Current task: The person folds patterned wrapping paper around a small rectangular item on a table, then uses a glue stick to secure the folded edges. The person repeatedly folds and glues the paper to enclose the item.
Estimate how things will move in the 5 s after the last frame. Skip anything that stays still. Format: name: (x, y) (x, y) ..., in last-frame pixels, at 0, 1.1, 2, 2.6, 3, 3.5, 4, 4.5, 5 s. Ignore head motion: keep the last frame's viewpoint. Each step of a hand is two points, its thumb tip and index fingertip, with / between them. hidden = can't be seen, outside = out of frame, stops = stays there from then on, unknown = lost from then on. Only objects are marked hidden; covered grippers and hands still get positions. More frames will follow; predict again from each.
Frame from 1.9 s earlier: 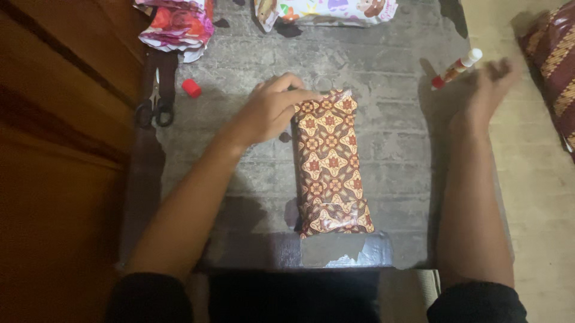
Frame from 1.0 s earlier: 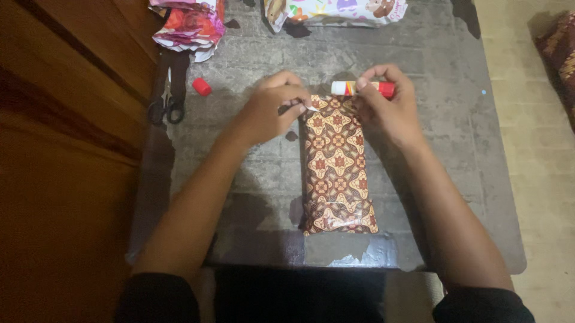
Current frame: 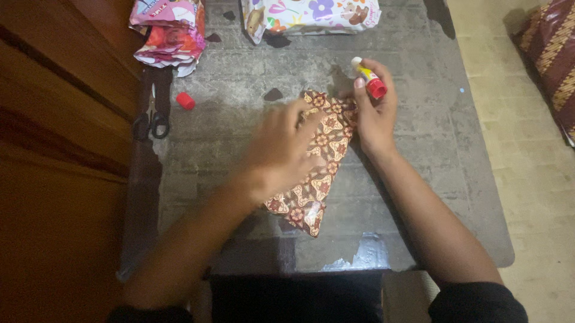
brown batik-patterned wrapped package: (313, 163) (269, 114) stops
glue stick with red base: (369, 77) (366, 77) (371, 87) (345, 94) (344, 96) (343, 95) (343, 96) (349, 93) (348, 93)
left hand: (322, 163)/(321, 109) (323, 103)/(320, 90) (327, 102)/(322, 82) (318, 90)/(314, 85) (313, 90)/(320, 84) (310, 90)/(326, 81) (311, 91)/(326, 81) (310, 93)/(326, 81) (308, 96)/(324, 82)
right hand: (358, 80)/(361, 63) (357, 83)/(362, 65) (365, 86)/(367, 82) (345, 97)/(348, 88) (342, 98)/(344, 88) (341, 98)/(341, 93) (341, 99)/(342, 92) (346, 92)/(347, 86) (345, 92)/(346, 88)

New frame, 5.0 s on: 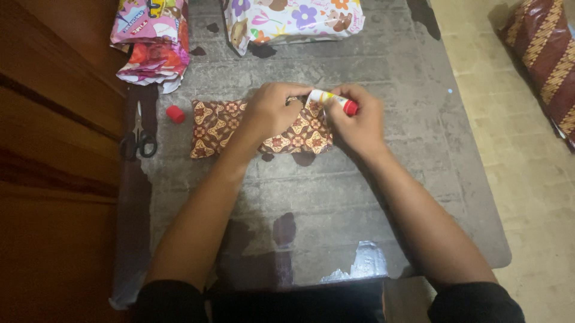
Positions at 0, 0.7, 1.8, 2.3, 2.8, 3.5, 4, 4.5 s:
glue stick with red base: (333, 101) (382, 73) stops
left hand: (295, 106)/(309, 91) (302, 101)/(306, 92) (308, 106)/(304, 88) (303, 93)/(306, 86) (304, 96)/(305, 93) (308, 98)/(305, 95) (297, 102)/(295, 93) (303, 88)/(328, 58)
right hand: (330, 100)/(332, 96) (373, 81)/(389, 65) (321, 96)/(326, 92) (316, 104)/(321, 114) (314, 103)/(313, 114) (317, 103)/(316, 114) (398, 75)/(393, 88) (333, 108)/(329, 116)

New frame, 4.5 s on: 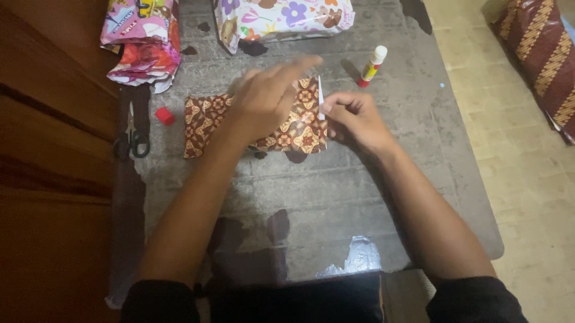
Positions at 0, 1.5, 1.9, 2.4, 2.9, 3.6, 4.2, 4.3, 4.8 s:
brown batik-patterned wrapped package: (256, 121) (269, 119) (273, 113) (273, 110) (268, 98) (257, 88) stops
glue stick with red base: (372, 66) (372, 66) (372, 66) (372, 66) (371, 62) (373, 79) (329, 102) (328, 104) (320, 115)
left hand: (294, 85)/(318, 54) (328, 143)/(331, 80) (312, 143)/(325, 63) (315, 144)/(327, 61) (280, 140)/(333, 97) (279, 133)/(316, 121) (289, 143)/(305, 109) (288, 142)/(304, 106) (294, 147)/(302, 101)
right hand: (325, 105)/(322, 114) (334, 104)/(330, 105) (338, 103)/(333, 108) (361, 85)/(358, 100) (354, 86)/(370, 59) (377, 74)/(376, 74) (319, 109)/(325, 101) (317, 112)/(325, 103) (308, 122)/(321, 116)

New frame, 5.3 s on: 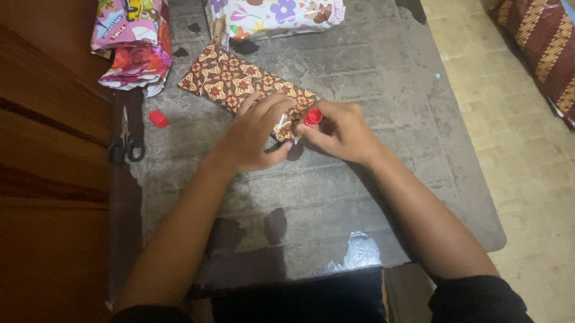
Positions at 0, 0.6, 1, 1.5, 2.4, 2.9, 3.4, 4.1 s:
glue stick with red base: (311, 120) (327, 96) (319, 120) (321, 125) (317, 129) (321, 125) (327, 113) (380, 56)
right hand: (301, 129)/(313, 122) (318, 100)/(329, 99) (315, 129)/(320, 116) (320, 133)/(318, 117) (310, 137)/(311, 122) (317, 133)/(315, 117) (320, 125)/(324, 101) (378, 74)/(393, 53)

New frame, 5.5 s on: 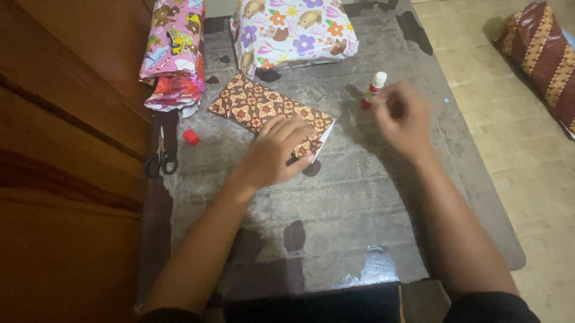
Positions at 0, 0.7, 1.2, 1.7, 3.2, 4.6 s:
brown batik-patterned wrapped package: (272, 116) (268, 122) (271, 121) (274, 120) (274, 129) (275, 128)
left hand: (311, 160)/(313, 132) (303, 157)/(307, 147) (304, 164)/(302, 157) (302, 168)/(302, 161) (266, 196)/(268, 174) (262, 188)/(266, 174)
right hand: (380, 101)/(383, 98) (326, 129)/(327, 124) (324, 132)/(335, 132) (326, 145)/(337, 129) (314, 167)/(309, 161) (310, 168)/(307, 159)

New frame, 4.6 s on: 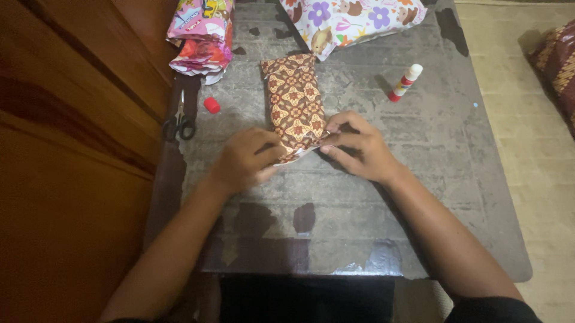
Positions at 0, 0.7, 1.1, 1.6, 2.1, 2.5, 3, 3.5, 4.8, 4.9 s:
brown batik-patterned wrapped package: (295, 108) (292, 110) (293, 109) (295, 111) (292, 110) (293, 110) (291, 108) (282, 108) stops
left hand: (273, 167)/(280, 152) (281, 165)/(291, 155) (281, 167)/(299, 158) (283, 178)/(293, 160) (282, 169)/(283, 166) (282, 169)/(280, 163) (278, 169)/(275, 165) (285, 175)/(279, 155) (280, 174)/(278, 145) (274, 170)/(273, 156)
right hand: (324, 153)/(323, 143) (318, 160)/(314, 153) (319, 172)/(308, 160) (324, 171)/(312, 154) (319, 170)/(315, 162) (319, 165)/(317, 157) (323, 161)/(328, 146) (320, 169)/(315, 149) (311, 152)/(319, 130) (314, 157)/(316, 136)

